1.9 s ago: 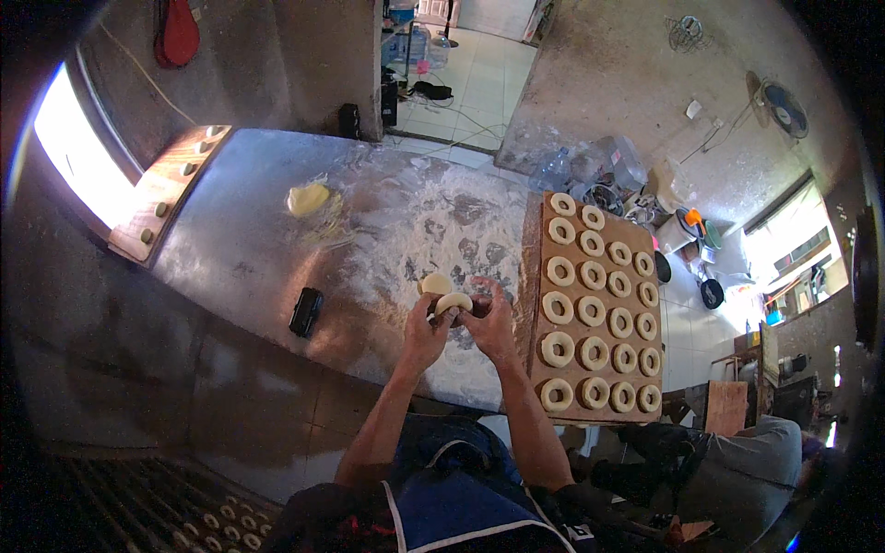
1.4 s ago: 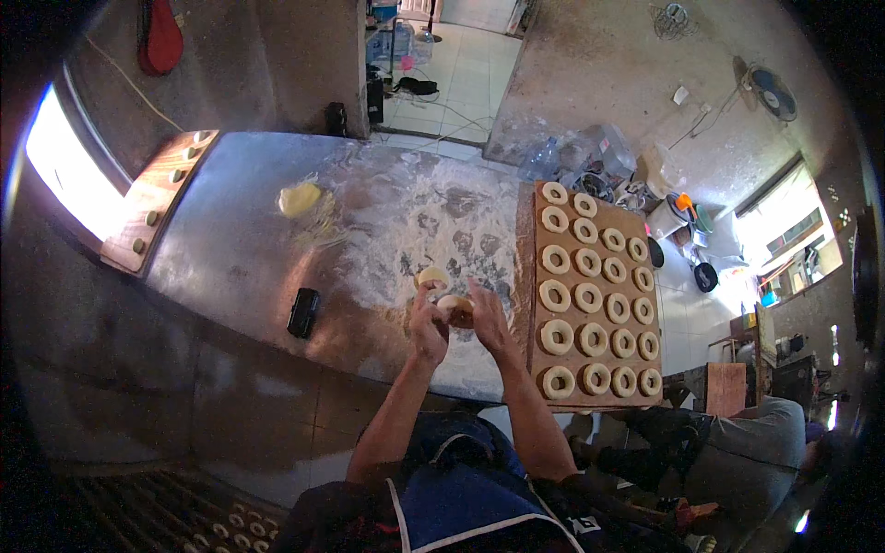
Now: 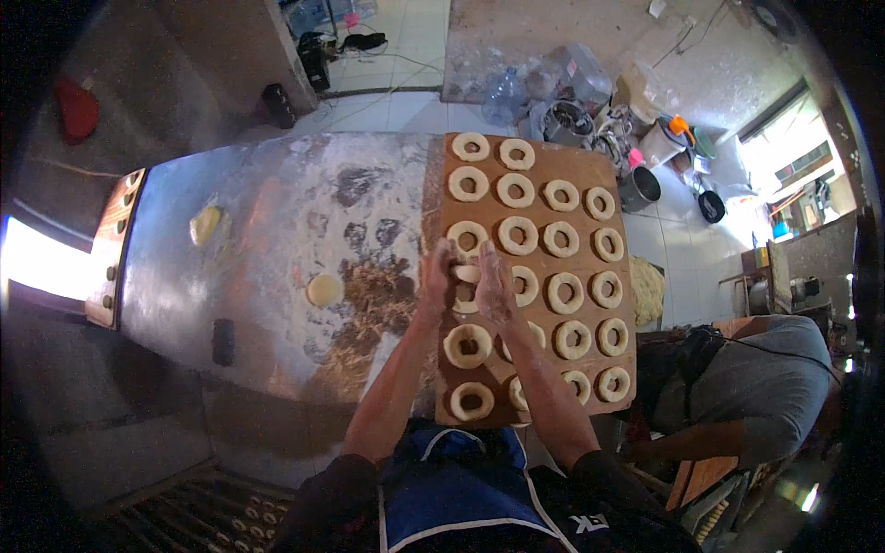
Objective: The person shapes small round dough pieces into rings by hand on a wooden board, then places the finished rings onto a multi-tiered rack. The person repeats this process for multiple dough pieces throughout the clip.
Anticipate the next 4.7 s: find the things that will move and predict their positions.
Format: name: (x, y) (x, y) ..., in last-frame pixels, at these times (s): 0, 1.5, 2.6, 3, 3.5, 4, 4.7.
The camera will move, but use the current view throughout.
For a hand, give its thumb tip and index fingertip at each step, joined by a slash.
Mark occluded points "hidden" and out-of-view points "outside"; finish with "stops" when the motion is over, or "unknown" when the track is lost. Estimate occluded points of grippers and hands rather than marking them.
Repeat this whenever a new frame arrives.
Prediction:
dough piece: (466, 274) (562, 168) stops
dough piece: (325, 290) (324, 290) (309, 353) (331, 352) (376, 336) (432, 309) (562, 232)
left hand: (440, 242)/(454, 258) (318, 299)/(300, 290) (314, 351)/(307, 328) (309, 321)/(319, 322) (353, 299)/(375, 295) (407, 279)/(425, 266) (544, 195)/(544, 217)
right hand: (477, 259)/(481, 243) (530, 209)/(535, 192) (318, 357)/(319, 325) (359, 321)/(348, 333) (375, 329)/(373, 327) (441, 295)/(442, 293) (579, 215)/(559, 243)

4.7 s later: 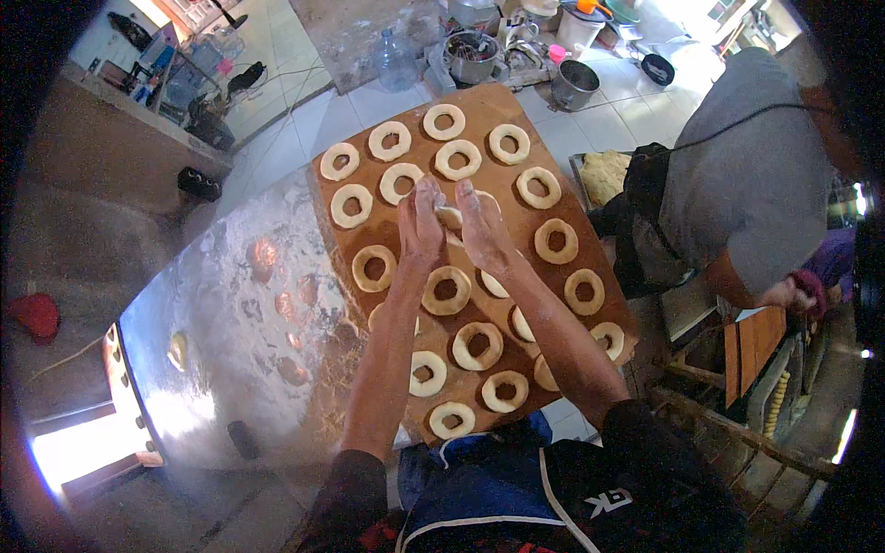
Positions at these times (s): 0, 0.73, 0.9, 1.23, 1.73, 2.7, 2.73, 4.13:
wooden board of dough rings: (467, 270) (467, 270) (467, 270) (467, 270) (467, 257) (476, 291) (473, 294) outside
dough piece: (444, 122) (444, 122) (444, 122) (444, 122) (444, 122) (437, 163) (436, 165) hidden
dough piece: (449, 216) (497, 72) (486, 107) (485, 109) (490, 108) (473, 149) (472, 153) hidden
left hand: (415, 179)/(431, 199) (464, 62)/(472, 78) (463, 81)/(454, 88) (482, 103)/(465, 98) (369, 247)/(364, 245) (423, 399)/(443, 384) (423, 399)/(443, 383) outside
right hand: (463, 183)/(464, 219) (488, 82)/(499, 81) (501, 104)/(518, 89) (540, 141)/(549, 120) (629, 299)/(632, 301) (635, 282)/(626, 294) (639, 277)/(627, 290) outside

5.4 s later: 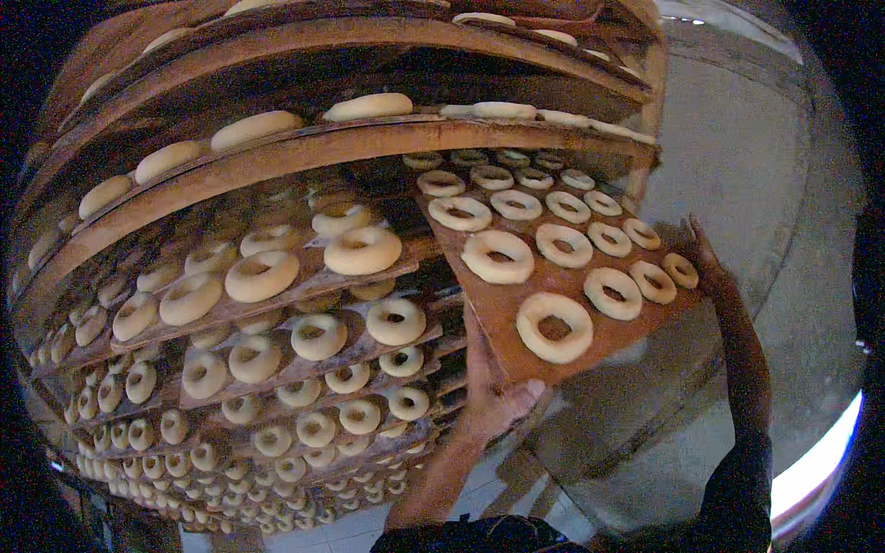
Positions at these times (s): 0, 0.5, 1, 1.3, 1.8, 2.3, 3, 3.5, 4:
wooden board of dough rings: (550, 246) (583, 287) (587, 283) hidden hidden hidden hidden hidden hidden
left hand: (544, 390)/(475, 294) (509, 402)/(456, 384) (559, 423)/(539, 418) (513, 502)/(486, 504) unknown
right hand: (699, 206)/(664, 220) (725, 232)/(689, 225) (660, 316)/(642, 296) (484, 502)/(470, 528) unknown

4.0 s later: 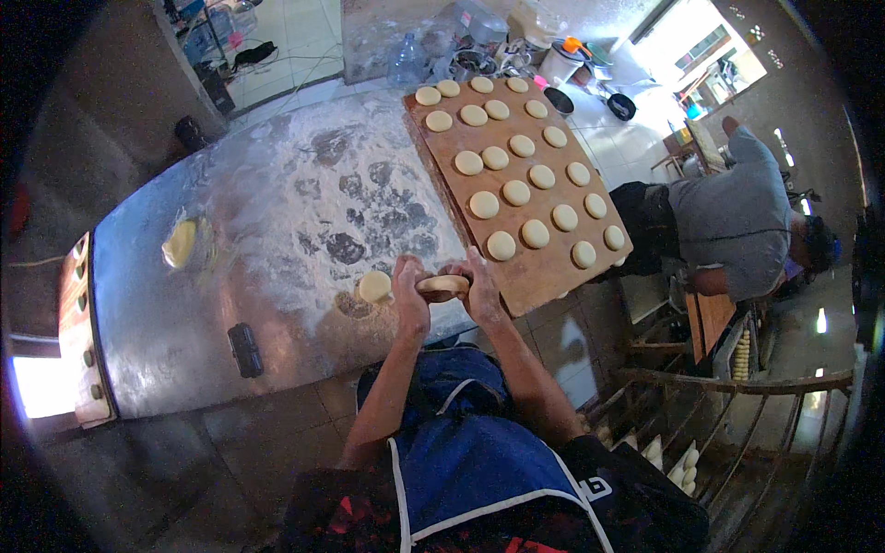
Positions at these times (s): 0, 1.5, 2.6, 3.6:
dough piece: (442, 285) (531, 316) (523, 300) (523, 300)
dough piece: (501, 245) (501, 245) (503, 264) hidden
dough piece: (535, 234) (535, 234) (539, 257) (427, 274)
left hand: (410, 264)/(415, 258) (511, 295)/(511, 306) (504, 266)/(491, 253) (427, 280)/(420, 274)
right hand: (463, 249)/(445, 278) (523, 322)/(521, 315) (535, 261)/(533, 243) (432, 282)/(446, 252)

